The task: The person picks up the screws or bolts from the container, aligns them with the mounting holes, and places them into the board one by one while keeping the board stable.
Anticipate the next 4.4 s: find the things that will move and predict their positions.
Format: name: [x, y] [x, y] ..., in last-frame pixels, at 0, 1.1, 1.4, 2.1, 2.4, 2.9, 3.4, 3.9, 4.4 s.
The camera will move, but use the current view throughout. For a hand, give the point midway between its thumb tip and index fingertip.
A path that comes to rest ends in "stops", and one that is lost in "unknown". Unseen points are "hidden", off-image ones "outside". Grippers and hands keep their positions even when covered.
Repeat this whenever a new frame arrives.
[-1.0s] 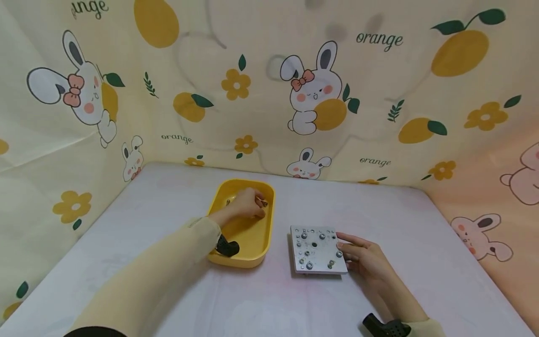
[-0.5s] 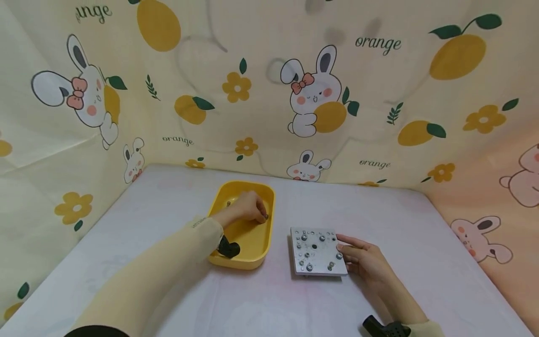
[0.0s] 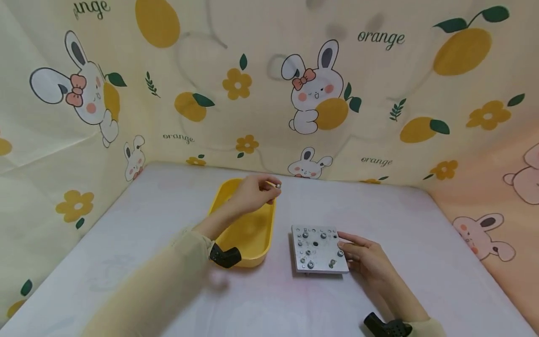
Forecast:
silver metal bolt: [276, 185] [317, 238] [318, 241] stops
small silver screw: [229, 201] [229, 201] [229, 201] [229, 201] [229, 201] hidden hidden hidden [247, 221]
left hand: [285, 190] [326, 239] [327, 240] [326, 236] [290, 203] [249, 194] [251, 202] [247, 215] [252, 222]

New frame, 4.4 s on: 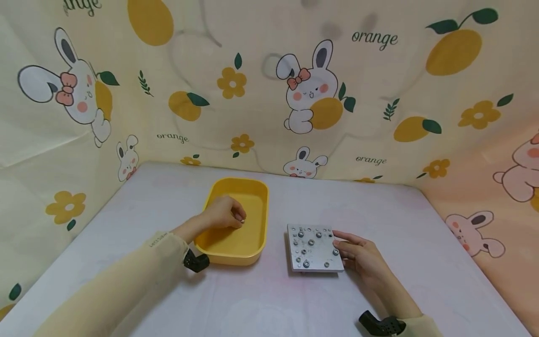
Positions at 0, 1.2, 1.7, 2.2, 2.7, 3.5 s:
small silver screw: [243, 221] [306, 221] [311, 225] stops
left hand: [247, 222] [313, 221] [318, 224] stops

